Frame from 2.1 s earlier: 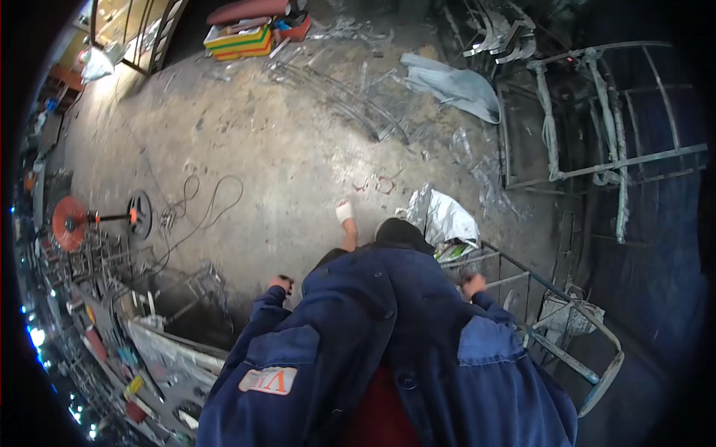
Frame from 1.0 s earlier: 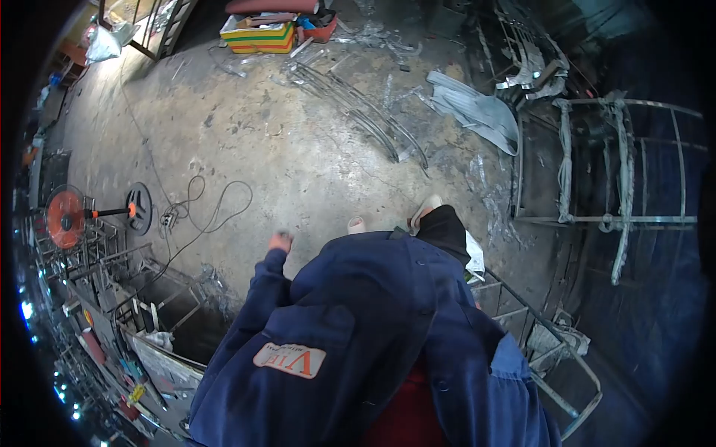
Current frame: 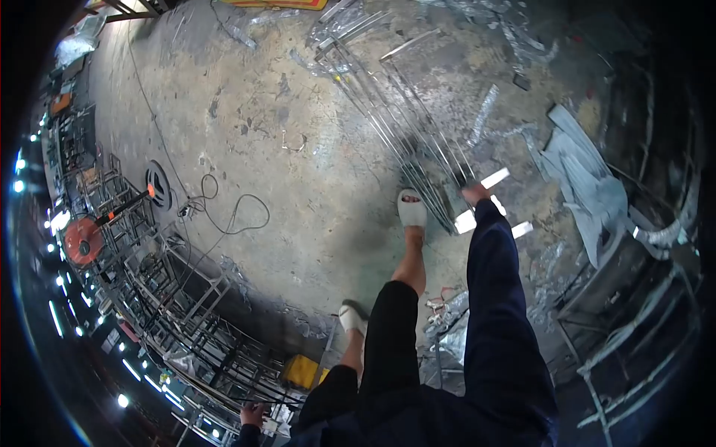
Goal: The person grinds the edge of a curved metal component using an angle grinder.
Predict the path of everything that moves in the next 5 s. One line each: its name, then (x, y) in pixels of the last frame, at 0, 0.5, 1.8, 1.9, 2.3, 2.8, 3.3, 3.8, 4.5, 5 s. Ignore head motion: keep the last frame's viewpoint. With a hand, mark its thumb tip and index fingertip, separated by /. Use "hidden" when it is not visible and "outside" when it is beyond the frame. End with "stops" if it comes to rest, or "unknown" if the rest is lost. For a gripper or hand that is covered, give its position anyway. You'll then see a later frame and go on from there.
long curved steel strip component: (428, 121) (435, 108) (217, 420) (221, 419) (231, 424) (239, 431) (258, 410) (268, 411) (292, 403) (291, 402)
small flat metal scraper blade: hidden hidden (191, 382) (191, 382) (191, 382) (191, 382) (195, 383) (179, 381) (179, 376) (179, 374)
left hand: (265, 405)/(261, 404) (269, 390)/(268, 388) outside outside outside outside outside outside outside outside
right hand: (459, 193)/(470, 191) (487, 191)/(493, 199) (162, 413)/(157, 413) (166, 411)/(161, 411) (188, 407)/(186, 408) (202, 410)/(202, 412) (192, 383)/(193, 382) (176, 380)/(173, 376) (176, 375)/(172, 370) (179, 375)/(175, 368)

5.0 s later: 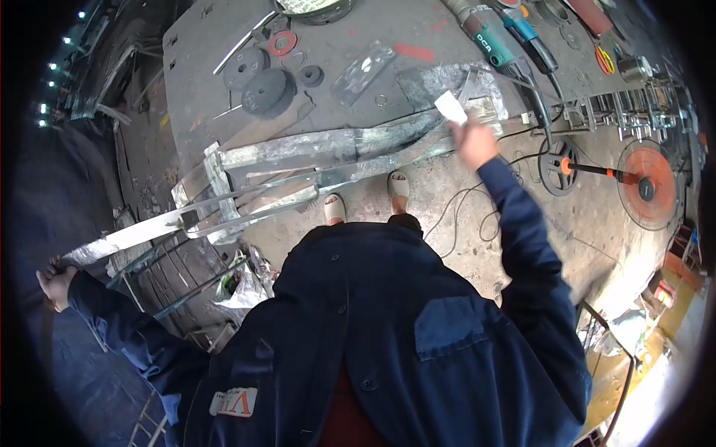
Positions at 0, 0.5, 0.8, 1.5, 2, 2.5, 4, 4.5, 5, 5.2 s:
long curved steel strip component: (252, 196) (246, 185) (244, 183) (250, 187) (187, 228) (242, 212) (237, 92) (248, 157) (228, 189) (214, 195)
small flat metal scraper blade: (451, 110) (341, 169) (358, 171) (407, 121) (431, 54) (431, 54) (431, 54) (431, 54) (430, 43) (418, 46)
left hand: (41, 268)/(47, 266) (52, 270)/(64, 274) (55, 267)/(67, 270) (44, 280)/(57, 282) (39, 303)/(53, 305) (47, 301)/(55, 298) unknown
right hand: (448, 123)/(464, 122) (337, 189)/(359, 179) (351, 185)/(370, 186) (396, 136)/(415, 143) (474, 102)/(491, 96) (460, 116)/(462, 114) (397, 193)/(397, 197) (370, 198)/(375, 193) (419, 66)/(430, 66) (417, 65)/(423, 67)

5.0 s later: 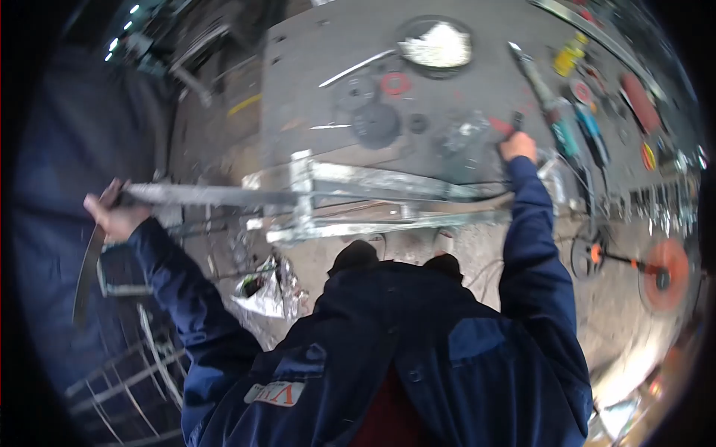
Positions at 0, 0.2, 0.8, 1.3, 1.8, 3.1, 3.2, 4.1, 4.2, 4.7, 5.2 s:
long curved steel strip component: (330, 198) (320, 199) (243, 221) (188, 222) (188, 222) (211, 224) (215, 225) (299, 214) (301, 213) (297, 213) (331, 209)
small flat metal scraper blade: (517, 124) (509, 125) (245, 216) (204, 215) (252, 212) (254, 219) (310, 229) (370, 275) (369, 280) (429, 238) (446, 106)
left hand: (87, 200)/(112, 193) (110, 200)/(132, 197) (171, 221)/(183, 223) (169, 238)/(183, 236) (166, 242)/(180, 239) (157, 245)/(172, 240) (159, 244)/(173, 240) (158, 211)/(171, 207) (156, 210)/(169, 208) (152, 205)/(165, 204) (128, 210)/(139, 212)
right hand: (507, 143)/(514, 144) (508, 142)/(510, 145) (233, 238)/(240, 215) (198, 243)/(189, 216) (225, 231)/(232, 210) (230, 247)/(233, 225) (273, 252)/(288, 235) (355, 288)/(367, 293) (360, 288)/(370, 293) (390, 260)/(400, 272) (424, 120)/(442, 128)

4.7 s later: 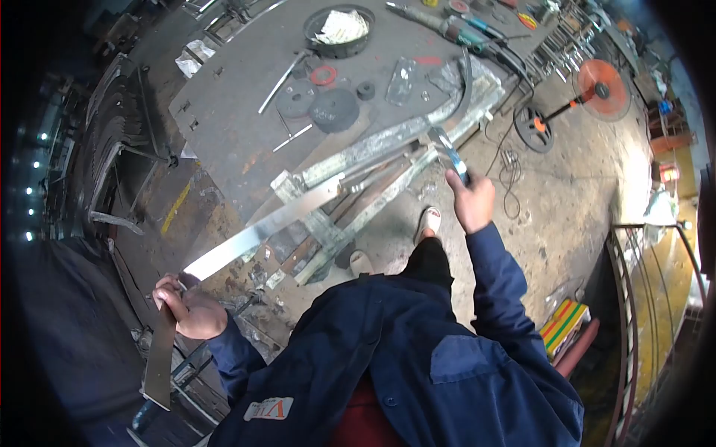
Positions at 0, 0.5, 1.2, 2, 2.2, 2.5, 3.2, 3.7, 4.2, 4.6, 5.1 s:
long curved steel strip component: (345, 184) (363, 176) (409, 161) (434, 199) (432, 222) (420, 235) (448, 234) (461, 245) (526, 100) (527, 112) (520, 102)
small flat metal scraper blade: (450, 152) (375, 68) (364, 67) stops
blue angle grinder with red disc: (475, 23) (475, 23) (475, 23) (475, 23) (475, 23) (475, 23) (475, 23) (475, 23) (472, 20) (470, 24) (553, 48)
left hand: (157, 293)/(173, 286) (128, 307)/(145, 304) (128, 398)/(124, 376) (185, 351)/(195, 352) (197, 333)/(208, 338) (209, 313)/(217, 319) (352, 307)/(360, 312) (505, 176)/(497, 178) (565, 115)/(542, 138) (582, 127)/(563, 152) (550, 105)/(535, 133)
right hand: (448, 172)/(459, 182) (379, 74)/(391, 77) (456, 71)/(457, 72) (499, 58)/(502, 53) (515, 72)/(513, 69) (545, 87)/(539, 84) (557, 38)/(513, 19) (525, 210)/(494, 193) (479, 29)/(482, 22) (472, 29)/(472, 26) (555, 41)/(542, 43)

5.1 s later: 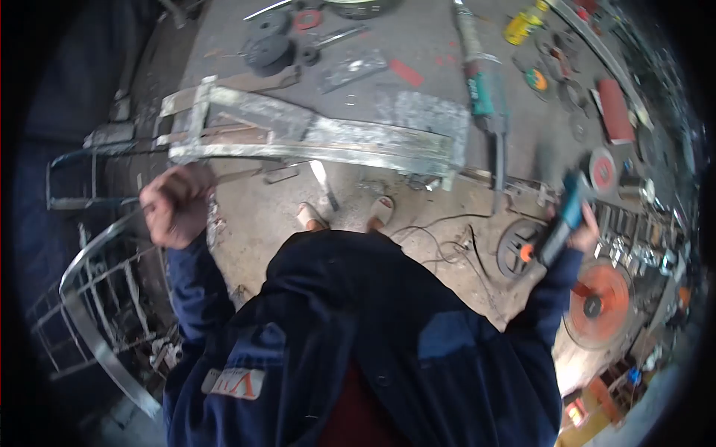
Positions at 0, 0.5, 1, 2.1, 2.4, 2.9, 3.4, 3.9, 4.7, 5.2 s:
long curved steel strip component: (241, 175) (172, 174) (163, 162) (163, 147) (171, 151) (174, 146) (176, 144) (236, 130) (241, 130) (243, 129)
blue angle grinder with red disc: (572, 208) (505, 286) (390, 170) (299, 170) (269, 185) (273, 180) (271, 179) (273, 177) (280, 178) (279, 179)
left hand: (156, 201)/(179, 209) (204, 156)/(228, 171) (182, 147)/(207, 159) (167, 141)/(203, 153) (169, 158)/(206, 158) (172, 156)/(204, 159) (178, 158)/(207, 160) (177, 158)/(205, 159) (183, 155)/(208, 160) (185, 149)/(207, 159)
right hand: (586, 207)/(571, 190) (522, 313)/(512, 247) (439, 145)/(394, 140) (301, 197)/(314, 144) (270, 208)/(281, 160) (273, 202)/(285, 158) (271, 201)/(283, 157) (273, 202)/(286, 157) (281, 203)/(297, 161) (281, 204)/(297, 162)

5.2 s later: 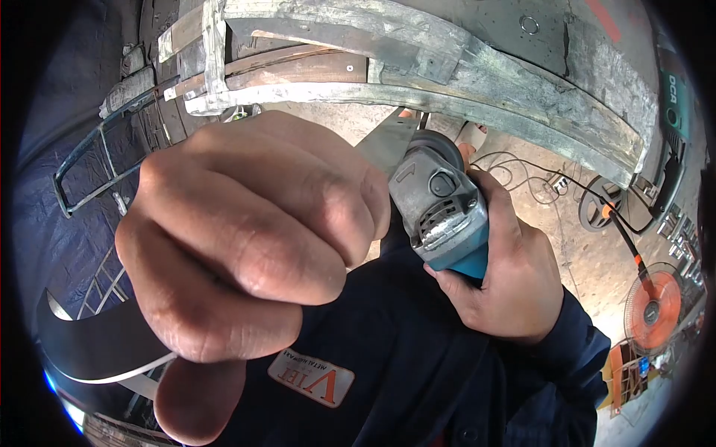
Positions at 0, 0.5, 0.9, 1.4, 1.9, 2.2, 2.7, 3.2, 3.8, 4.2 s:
long curved steel strip component: (386, 141) (387, 143) (399, 143) (400, 146) (404, 149) (400, 147) stops
blue angle grinder with red disc: (443, 212) (446, 213) (449, 214) (441, 209) (445, 209) (447, 216) (443, 213) (450, 209) (462, 222) (454, 216)
left hand: (205, 443)/(269, 309) (203, 446)/(265, 316) outside/(273, 322) outside/(267, 327) outside/(270, 326) outside/(272, 334) (323, 354)/(264, 306) (319, 309)/(261, 307) (263, 298)/(237, 294) (342, 315)/(275, 317)
right hand: (444, 261)/(481, 171) (442, 264)/(481, 171) (448, 268)/(485, 175) (443, 263)/(480, 169) (449, 263)/(482, 172) (452, 270)/(486, 179) (455, 271)/(487, 177) (460, 265)/(490, 172) (471, 279)/(498, 186) (462, 270)/(492, 178)

